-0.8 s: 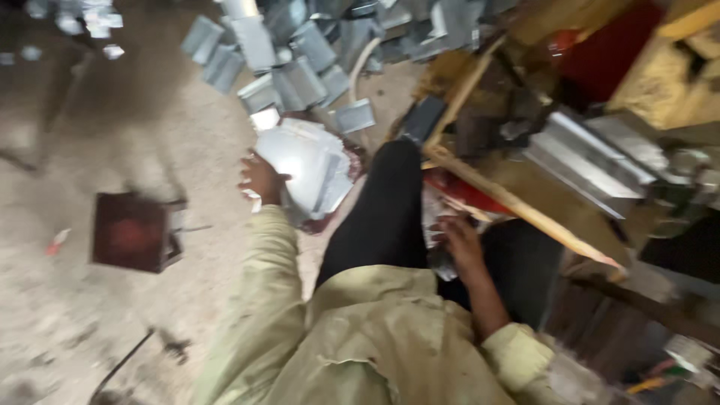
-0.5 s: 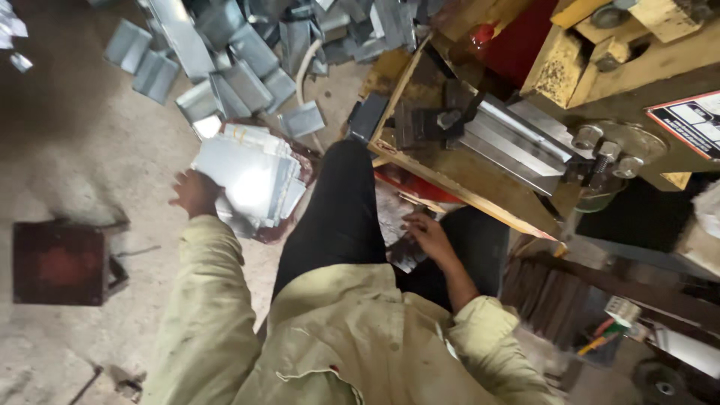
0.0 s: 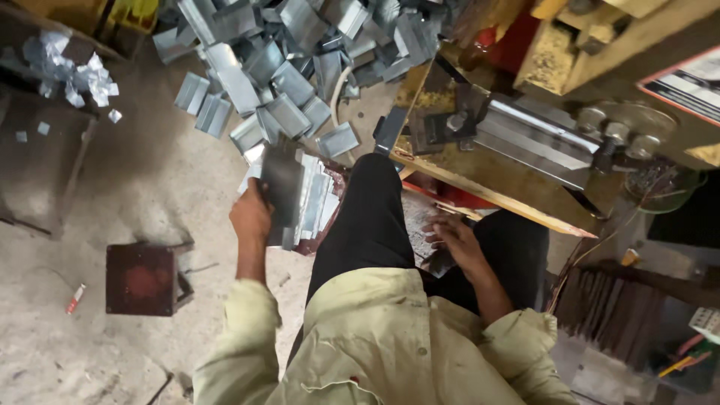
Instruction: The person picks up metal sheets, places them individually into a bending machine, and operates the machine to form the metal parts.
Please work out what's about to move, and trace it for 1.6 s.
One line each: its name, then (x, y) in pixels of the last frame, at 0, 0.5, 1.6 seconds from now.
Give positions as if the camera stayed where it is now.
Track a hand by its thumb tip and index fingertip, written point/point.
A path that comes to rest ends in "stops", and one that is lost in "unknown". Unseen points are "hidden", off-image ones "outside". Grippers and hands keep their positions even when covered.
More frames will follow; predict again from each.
flat notched metal sheet: (281, 194) (465, 197) (523, 166)
left hand: (267, 189)/(259, 184) (412, 178)/(415, 178) (429, 151)/(452, 169)
right hand: (435, 225)/(428, 219) (505, 253)/(496, 225) (602, 224)/(568, 196)

